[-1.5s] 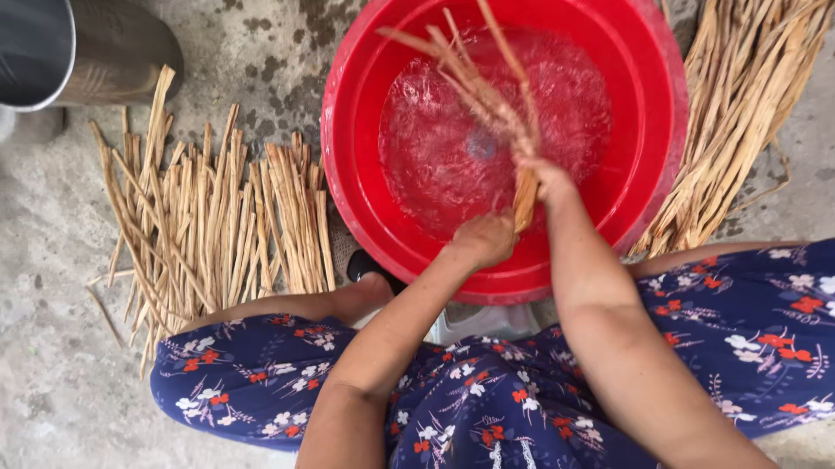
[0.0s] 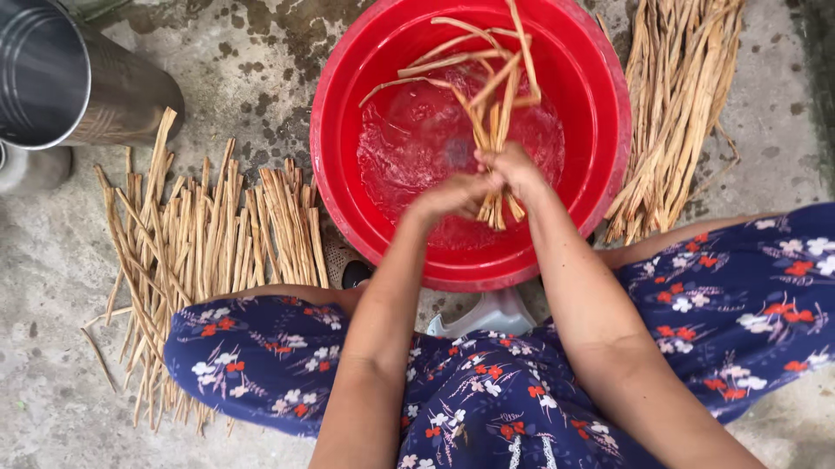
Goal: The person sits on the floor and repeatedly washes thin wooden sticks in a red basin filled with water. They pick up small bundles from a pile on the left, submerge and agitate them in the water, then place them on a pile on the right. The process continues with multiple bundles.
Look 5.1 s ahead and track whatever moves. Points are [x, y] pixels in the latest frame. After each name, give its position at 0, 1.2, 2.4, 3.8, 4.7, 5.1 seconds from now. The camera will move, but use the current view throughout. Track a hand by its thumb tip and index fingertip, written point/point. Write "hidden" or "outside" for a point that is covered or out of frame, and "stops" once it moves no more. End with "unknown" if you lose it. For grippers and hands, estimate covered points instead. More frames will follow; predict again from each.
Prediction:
bundle of thin tan sticks: [493, 124] [696, 102] hidden hidden hidden hidden
bundle of thin tan sticks: hidden hidden hidden [30, 201] [421, 138] [395, 165]
left hand: [499, 178]/[497, 187] outside [349, 332]/[349, 332] [110, 151]/[121, 153] [422, 119]/[425, 81] [439, 203]/[427, 187]
right hand: [476, 149]/[475, 162] [651, 129]/[707, 107] [491, 162]/[479, 151] [456, 153]/[446, 142] [459, 195]/[483, 160] [436, 226]/[442, 218]

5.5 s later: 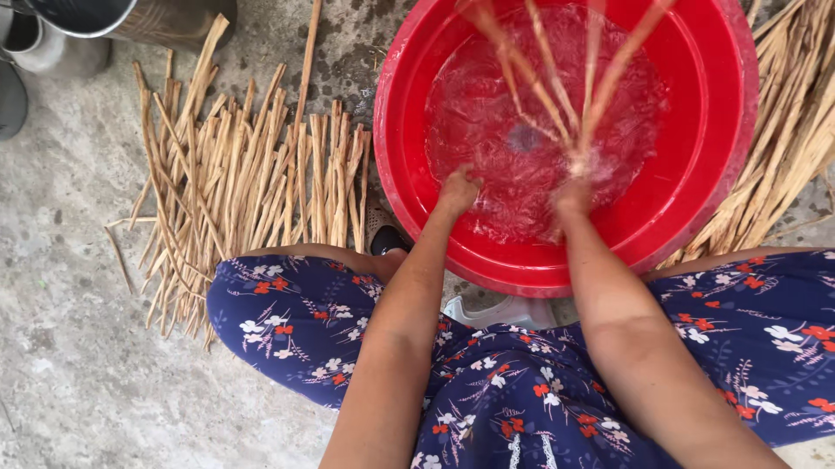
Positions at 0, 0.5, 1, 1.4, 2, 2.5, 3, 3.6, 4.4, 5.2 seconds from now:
bundle of thin tan sticks: [571, 124] [531, 108] [572, 138] [514, 69] [567, 110] [558, 135] [504, 45] [523, 75] [511, 86] [486, 50]
left hand: [494, 177]/[478, 157] [521, 142]/[527, 166] [485, 188]/[474, 184] [488, 132]/[483, 134] [498, 159]/[509, 144] [551, 209]/[533, 204] [459, 124]/[471, 116] [483, 92]/[525, 103] [497, 91]/[534, 101] [512, 68]/[516, 84]
right hand: [558, 167]/[555, 171] [504, 128]/[494, 137] [653, 77]/[628, 82] [538, 76]/[501, 80] [691, 90]/[634, 83] [558, 95]/[542, 92] [644, 81]/[577, 83] [513, 93]/[505, 83] [517, 98]/[515, 73] [562, 93]/[535, 94]

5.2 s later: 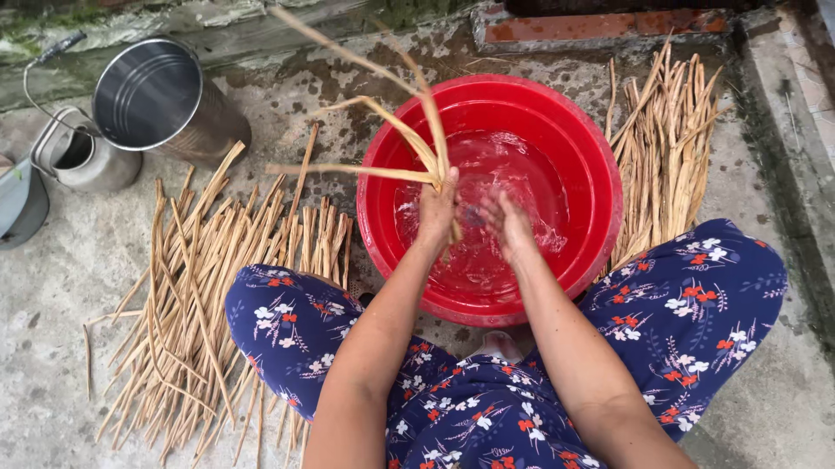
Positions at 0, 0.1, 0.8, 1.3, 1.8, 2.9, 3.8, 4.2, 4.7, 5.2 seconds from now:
bundle of thin tan sticks: [437, 163] [454, 170] [465, 177] [457, 187] [514, 164] [474, 193] [474, 205] [470, 213] [492, 215] [512, 220]
left hand: [457, 172]/[462, 184] [460, 177]/[473, 191] [458, 190]/[478, 192] [457, 193]/[478, 210] [493, 206]/[501, 205] [464, 200]/[481, 207] [464, 184]/[486, 194] [456, 183]/[482, 191] [488, 202]/[496, 234] [518, 222]/[510, 236]
right hand: [495, 189]/[477, 192] [489, 180]/[471, 191] [468, 189]/[463, 172] [468, 193]/[467, 180] [496, 174]/[490, 177] [470, 184]/[459, 196] [477, 175]/[472, 171] [465, 183]/[460, 162] [493, 173]/[487, 154] [541, 153]/[529, 152]

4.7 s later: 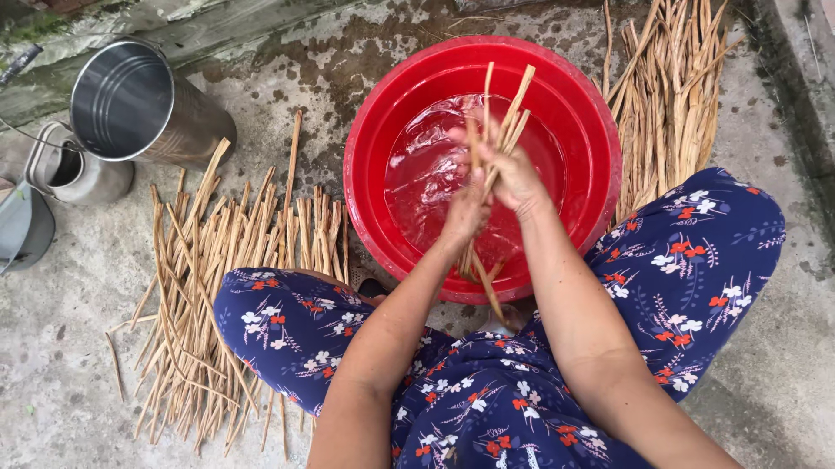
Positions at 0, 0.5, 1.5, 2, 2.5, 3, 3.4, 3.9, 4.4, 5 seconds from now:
bundle of thin tan sticks: [485, 185] [506, 188] [386, 151] [499, 135] [477, 131] [532, 138] [519, 156] [492, 132] [513, 174] [459, 168]
left hand: [479, 172]/[491, 204] [512, 189]/[506, 205] [356, 108]/[382, 105] [487, 174]/[493, 164] [486, 185]/[496, 202] [502, 212]/[511, 209] [506, 228]/[497, 234] [439, 210]/[448, 192] [508, 242]/[500, 244] [467, 214]/[473, 225]
right hand: [481, 140]/[474, 120] [530, 113]/[518, 113] [417, 211]/[409, 192] [489, 144]/[479, 145] [469, 158]/[467, 144] [528, 128]/[520, 120] [520, 143]/[505, 141] [583, 123]/[527, 122] [513, 153]/[502, 146] [450, 168]/[440, 160]

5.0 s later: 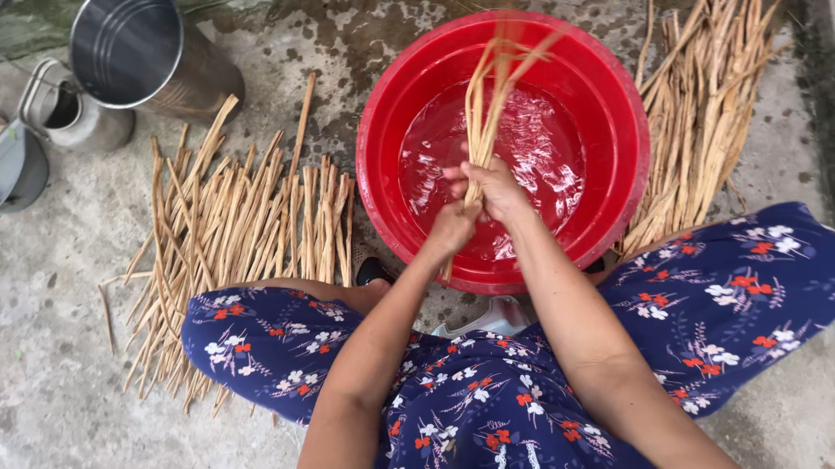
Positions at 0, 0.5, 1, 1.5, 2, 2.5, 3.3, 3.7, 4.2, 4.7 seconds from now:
bundle of thin tan sticks: [479, 150] [541, 190] [437, 128] [441, 175] [452, 166] [516, 183] [499, 182] [492, 184] [487, 190] [455, 138]
left hand: [482, 199]/[485, 211] [518, 239]/[509, 233] [457, 197]/[443, 188] [473, 236]/[463, 229] [471, 241]/[461, 241] [507, 256]/[493, 245] [485, 248]/[475, 255] [415, 201]/[415, 199] [475, 254]/[473, 266] [435, 189]/[436, 175]
right hand: [471, 150]/[460, 140] [586, 129]/[556, 133] [519, 199]/[515, 200] [469, 191]/[460, 184] [506, 207]/[501, 209] [520, 176]/[501, 178] [482, 173]/[476, 176] [579, 152]/[557, 153] [474, 180]/[472, 178] [540, 184]/[537, 189]

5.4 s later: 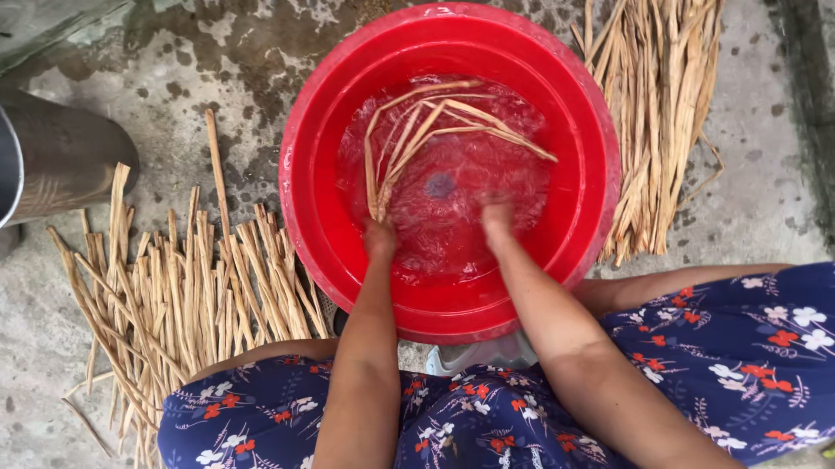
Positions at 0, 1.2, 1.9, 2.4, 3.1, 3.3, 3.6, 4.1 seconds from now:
bundle of thin tan sticks: [417, 117] [450, 40] [670, 99] hidden hidden hidden hidden hidden
single long tan stick: [218, 172] [218, 172] [218, 172] [218, 172] [218, 172] [195, 202] [186, 238] [227, 303]
left hand: [397, 207]/[384, 210] [395, 96]/[379, 36] [94, 118]/[98, 103] [192, 250]/[185, 241] [224, 228]/[201, 204] [206, 215]/[199, 215] [198, 264]/[201, 272] [287, 315]/[269, 322]
right hand: [475, 184]/[476, 187] [703, 85]/[691, 110] [642, 139]/[676, 117] [438, 225]/[448, 183] [435, 274]/[448, 249] [429, 272]/[455, 257] [422, 272]/[450, 245] [438, 268]/[458, 247]

